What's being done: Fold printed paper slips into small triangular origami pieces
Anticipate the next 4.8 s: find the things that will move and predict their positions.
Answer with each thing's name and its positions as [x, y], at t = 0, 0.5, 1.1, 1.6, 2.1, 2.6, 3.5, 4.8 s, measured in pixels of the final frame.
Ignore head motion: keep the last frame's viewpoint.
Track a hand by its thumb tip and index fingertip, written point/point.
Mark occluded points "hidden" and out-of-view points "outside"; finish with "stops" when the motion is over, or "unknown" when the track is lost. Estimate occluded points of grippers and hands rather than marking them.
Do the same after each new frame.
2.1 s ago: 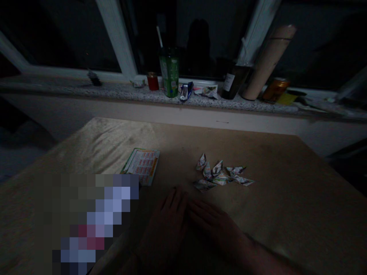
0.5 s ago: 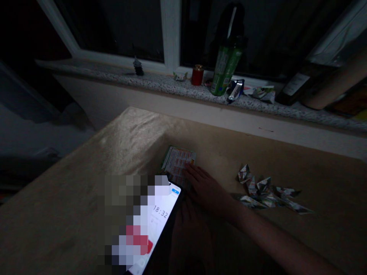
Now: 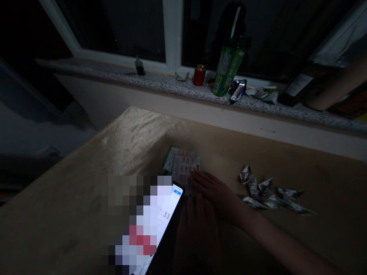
printed paper slip: [186, 171] [200, 187] [226, 217] [253, 252] outside outside [282, 265] [280, 257]
left hand: [214, 223]/[207, 200] [219, 229]/[211, 195] [242, 261]/[240, 222] outside/[253, 242] outside/[270, 266] outside/[282, 268] outside/[282, 262] outside
right hand: [203, 196]/[189, 182] [218, 215]/[204, 202] [251, 259]/[234, 241] outside/[261, 270] [282, 240]/[271, 226] [251, 214]/[251, 214] outside/[279, 248] [289, 259]/[274, 240]

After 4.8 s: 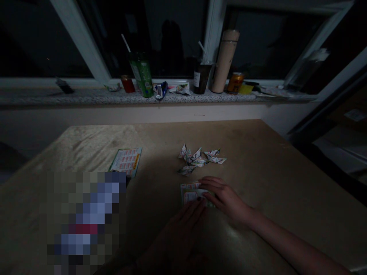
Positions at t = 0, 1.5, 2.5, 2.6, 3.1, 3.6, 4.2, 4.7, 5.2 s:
left hand: [206, 259]/[210, 212] [202, 242]/[204, 200] [202, 242]/[203, 200] [203, 242]/[204, 200] [204, 244]/[204, 200] [203, 241]/[204, 200] [208, 254]/[202, 203] [211, 254]/[202, 204] [205, 252]/[200, 207]
right hand: [204, 195]/[196, 188] [198, 184]/[195, 185] [197, 184]/[194, 184] [198, 184]/[194, 185] [207, 211]/[196, 193] [212, 231]/[201, 199] [213, 227]/[201, 202] [216, 224]/[205, 202] [217, 223]/[207, 202]

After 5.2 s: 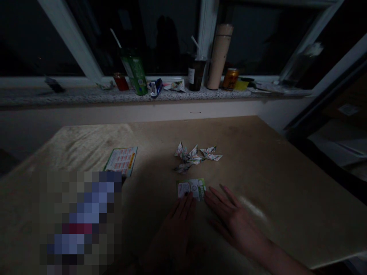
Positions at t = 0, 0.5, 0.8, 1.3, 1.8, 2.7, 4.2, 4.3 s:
printed paper slip: [192, 189] [197, 193] [196, 196] [196, 196] [196, 193] [193, 186] stops
left hand: [201, 247]/[196, 203] [189, 220]/[187, 192] [183, 203]/[188, 185] [191, 216]/[194, 195] [190, 202]/[193, 197] [194, 228]/[196, 196] stops
right hand: [213, 219]/[203, 199] [212, 234]/[198, 211] [205, 237]/[189, 223] [204, 216]/[192, 195] [202, 209]/[191, 196] [195, 183]/[194, 179] [198, 179]/[195, 180] [198, 180]/[195, 180]

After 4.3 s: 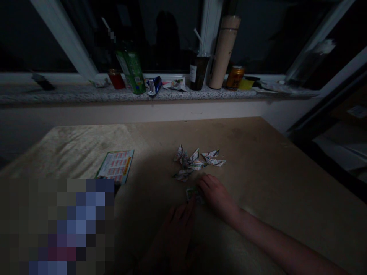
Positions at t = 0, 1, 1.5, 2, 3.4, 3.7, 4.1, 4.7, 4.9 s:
left hand: [199, 244]/[198, 205] [199, 237]/[195, 201] [200, 235]/[194, 200] [199, 239]/[198, 200] [199, 244]/[202, 202] [201, 243]/[202, 202] [199, 243]/[201, 201] [197, 239]/[195, 201] [196, 238]/[193, 203]
right hand: [199, 187]/[196, 188] [201, 185]/[198, 187] [201, 185]/[198, 188] [197, 187]/[199, 187] [203, 188]/[204, 185] [201, 188]/[204, 186] [203, 186]/[205, 183] [210, 229]/[200, 201] [211, 228]/[201, 202]

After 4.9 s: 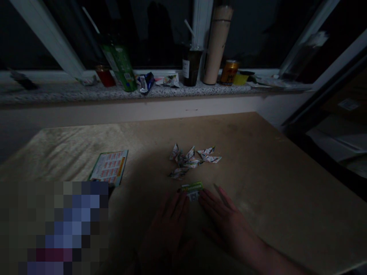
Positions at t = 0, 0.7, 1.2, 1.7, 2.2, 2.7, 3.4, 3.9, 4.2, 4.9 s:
printed paper slip: [192, 192] [192, 191] [192, 190] [193, 191] [193, 192] [193, 192] [191, 193] [189, 192] [189, 193] [185, 198]
left hand: [194, 236]/[190, 201] [191, 229]/[188, 204] [191, 229]/[189, 205] [189, 231]/[190, 205] [187, 230]/[189, 204] [186, 230]/[189, 204] [187, 233]/[190, 205] [190, 234]/[191, 201] [185, 221]/[188, 196] [180, 214]/[181, 194]
right hand: [208, 225]/[198, 200] [199, 229]/[189, 204] [198, 229]/[188, 204] [207, 219]/[198, 199] [212, 211]/[202, 200] [213, 211]/[202, 201] [202, 200]/[189, 188] [195, 198]/[184, 185] [198, 200]/[186, 185] [192, 204]/[181, 192]

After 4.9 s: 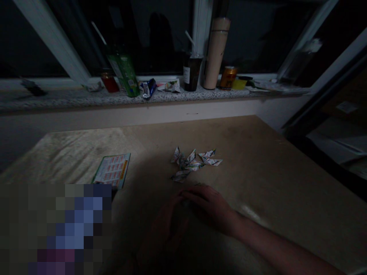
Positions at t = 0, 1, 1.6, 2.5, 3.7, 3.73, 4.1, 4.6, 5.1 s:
printed paper slip: [187, 200] [189, 195] [188, 194] stops
left hand: [182, 217]/[183, 196] [183, 215]/[187, 208] [185, 228]/[192, 218] [188, 228]/[193, 207] [194, 247]/[196, 206] stops
right hand: [194, 206]/[183, 195] [192, 209]/[190, 196] [191, 210]/[185, 193] [202, 210]/[189, 200] [201, 200]/[200, 199] [200, 200]/[201, 199] [193, 193]/[198, 191] [192, 193]/[198, 190] [192, 190]/[197, 191]

